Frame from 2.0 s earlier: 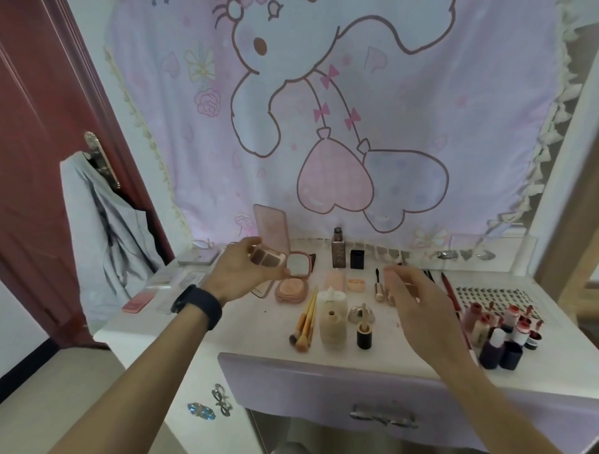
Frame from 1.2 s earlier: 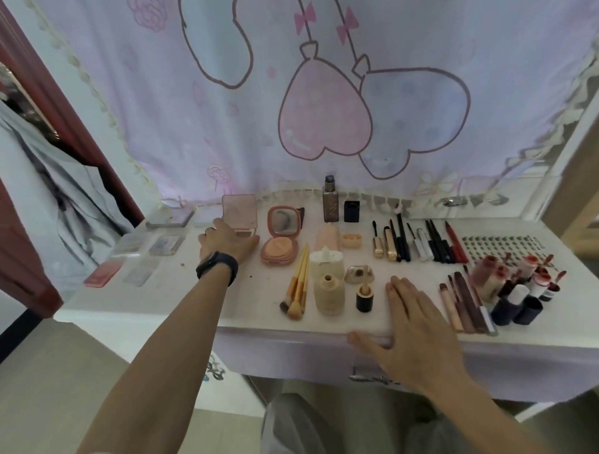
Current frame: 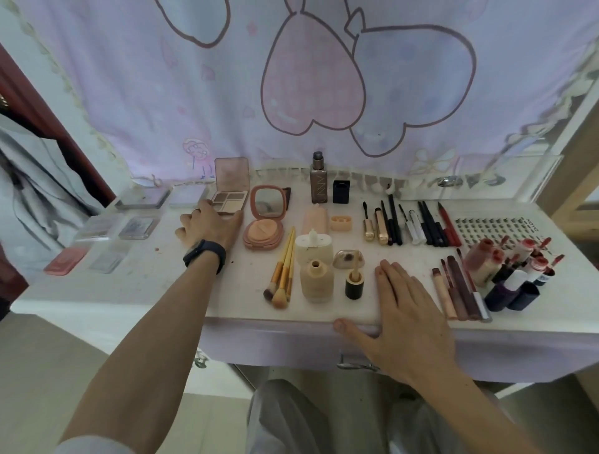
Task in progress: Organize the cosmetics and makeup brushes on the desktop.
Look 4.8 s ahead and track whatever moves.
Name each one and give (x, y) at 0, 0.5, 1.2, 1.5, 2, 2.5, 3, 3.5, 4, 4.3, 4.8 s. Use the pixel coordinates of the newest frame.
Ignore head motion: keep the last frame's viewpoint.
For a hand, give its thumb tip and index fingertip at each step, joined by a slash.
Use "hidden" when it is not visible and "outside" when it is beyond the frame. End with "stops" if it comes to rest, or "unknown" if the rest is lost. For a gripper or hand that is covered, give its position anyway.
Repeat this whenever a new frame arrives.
white square mirror compact: (187, 196) (183, 192) (186, 227) (184, 248) (194, 259) (282, 225) (384, 224) (388, 240) (381, 246) (370, 239) (386, 249)
left hand: (242, 209)/(212, 207) (206, 204)/(194, 186) (192, 247)/(193, 233) (201, 261)/(202, 248) (211, 264)/(190, 258) (290, 247)/(249, 203) (406, 255)/(357, 179) (406, 273)/(373, 189) (376, 205)/(357, 195) (359, 197)/(338, 226) (380, 225)/(366, 234)
right hand: (339, 319)/(380, 269) (338, 320)/(380, 270) (342, 319)/(382, 262) (342, 321)/(381, 261) (344, 320)/(382, 260) (380, 281)/(391, 250) (393, 238)/(377, 247) (392, 240)/(372, 255) (401, 222)/(369, 235) (369, 287)/(368, 227) (374, 277)/(379, 196)

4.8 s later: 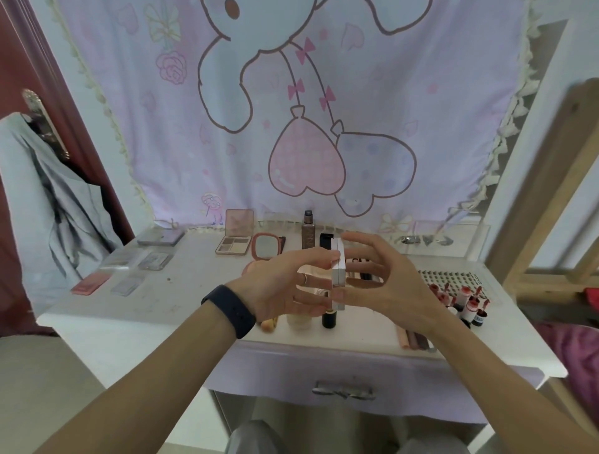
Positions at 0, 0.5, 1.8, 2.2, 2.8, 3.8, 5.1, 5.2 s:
white square mirror compact: (338, 272) (342, 272) (337, 247) (333, 228) (346, 246) (338, 249) (337, 242) (337, 242)
left hand: (338, 259)/(334, 269) (341, 256)/(342, 269) (345, 262)/(343, 215) (334, 227)/(343, 228) (345, 238)/(344, 224) (330, 230)/(337, 231) (309, 234)/(317, 225) (328, 243)/(320, 225)
right hand: (333, 295)/(340, 241) (340, 291)/(344, 236) (348, 259)/(333, 217) (332, 254)/(332, 212) (349, 244)/(334, 232) (339, 226)/(328, 250) (357, 209)/(354, 231) (357, 209)/(354, 233)

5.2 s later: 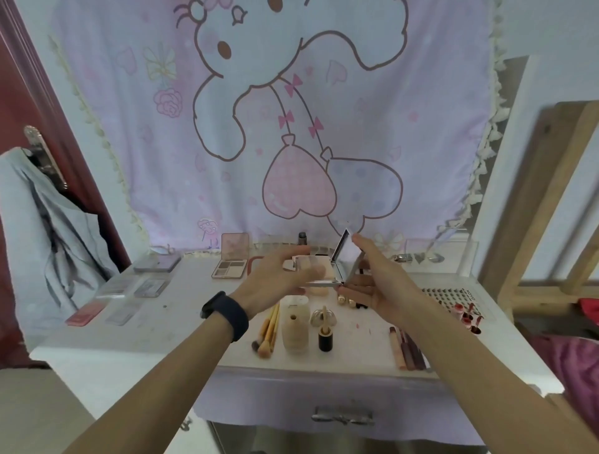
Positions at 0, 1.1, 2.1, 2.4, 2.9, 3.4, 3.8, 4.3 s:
white square mirror compact: (329, 265) (214, 259) (219, 284) stops
small clear case of white eyeshadow: (123, 314) (123, 314) (123, 314) (123, 314) (118, 322) (113, 331) (152, 321) (332, 319)
left hand: (320, 267)/(312, 249) (231, 275)/(214, 275) (227, 305)/(202, 286) (227, 302)/(202, 285) (167, 306)/(148, 292) (148, 327)/(142, 329) (184, 306)/(171, 302) (344, 324)/(332, 280)
right hand: (346, 234)/(346, 256) (325, 332)/(342, 306) (311, 369)/(343, 325) (310, 370)/(342, 325) (310, 370)/(343, 324) (311, 371)/(343, 324) (310, 370)/(342, 322) (352, 305)/(345, 306)

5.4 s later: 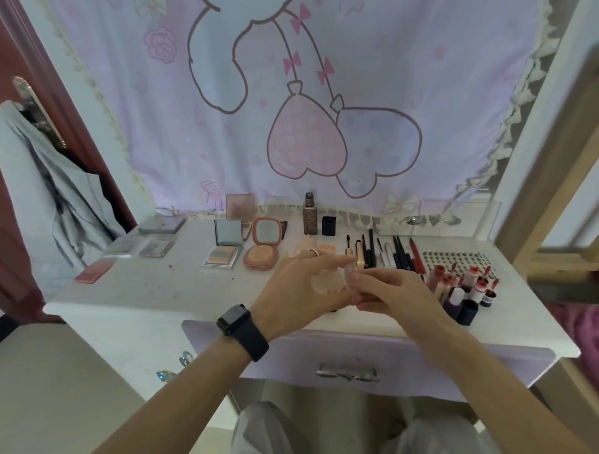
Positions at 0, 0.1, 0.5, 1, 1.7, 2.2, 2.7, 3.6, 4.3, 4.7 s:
small clear case of white eyeshadow: (350, 275) (346, 272) (338, 273) (334, 277) (325, 270) (203, 260) (238, 280) (247, 287) stops
left hand: (360, 293)/(357, 256) (357, 291)/(353, 252) (346, 285)/(338, 248) (336, 292)/(335, 253) (337, 283)/(329, 246) (228, 251)/(214, 245) (251, 275)/(236, 269) (255, 284)/(238, 273) (186, 261)/(174, 249) (169, 259)/(167, 252)
right hand: (349, 272)/(342, 276) (346, 270)/(339, 272) (350, 267)/(336, 272) (351, 266)/(339, 273) (345, 256)/(330, 266) (364, 280)/(365, 267) (360, 326)/(361, 304) (359, 321)/(362, 306) (354, 321)/(361, 303) (354, 319)/(363, 302)

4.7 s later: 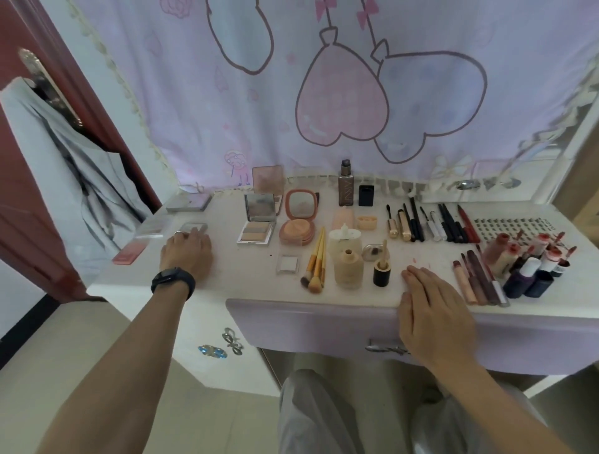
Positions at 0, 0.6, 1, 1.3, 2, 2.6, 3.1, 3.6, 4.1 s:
clear case of brown eyeshadow: (192, 230) (199, 262) (237, 257) (327, 239) (416, 233) (434, 230) (434, 216) (433, 213) (435, 199)
left hand: (203, 238)/(200, 230) (208, 259)/(194, 267) (249, 252)/(224, 248) (312, 229)/(316, 228) (375, 215)/(382, 222) (405, 228)/(396, 210) (412, 225)/(396, 208) (415, 220)/(399, 205) (422, 205)/(403, 192)
right hand: (407, 294)/(413, 275) (408, 295)/(414, 276) (408, 296)/(411, 278) (407, 288)/(406, 266) (412, 228)/(408, 223) (421, 238)/(406, 242) (424, 231)/(403, 221) (434, 223)/(410, 208) (440, 201)/(406, 206)

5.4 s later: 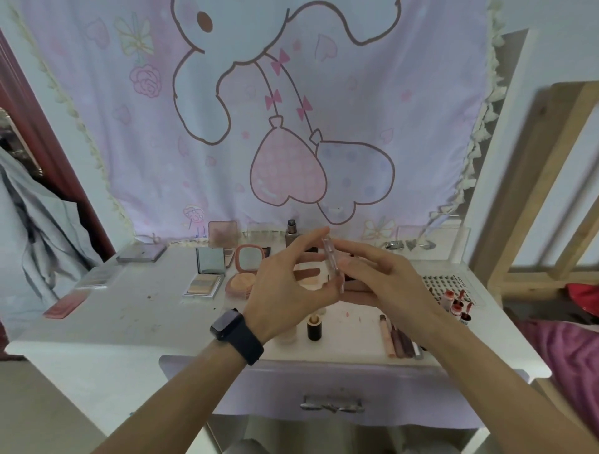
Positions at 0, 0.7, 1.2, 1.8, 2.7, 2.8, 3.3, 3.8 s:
clear case of brown eyeshadow: (333, 262) (320, 269) (323, 283) (319, 276) (325, 278) (330, 283) (326, 293) (329, 291)
left hand: (341, 280)/(330, 226) (317, 277)/(314, 246) (325, 300)/(321, 254) (321, 287)/(318, 255) (338, 300)/(327, 241) (335, 309)/(335, 246) (331, 280)/(333, 284) (334, 301)/(329, 273)
right hand: (339, 259)/(328, 240) (327, 287)/(320, 247) (324, 308)/(315, 266) (325, 296)/(319, 270) (338, 289)/(329, 262) (330, 282)/(324, 265) (325, 317)/(323, 263) (329, 312)/(321, 268)

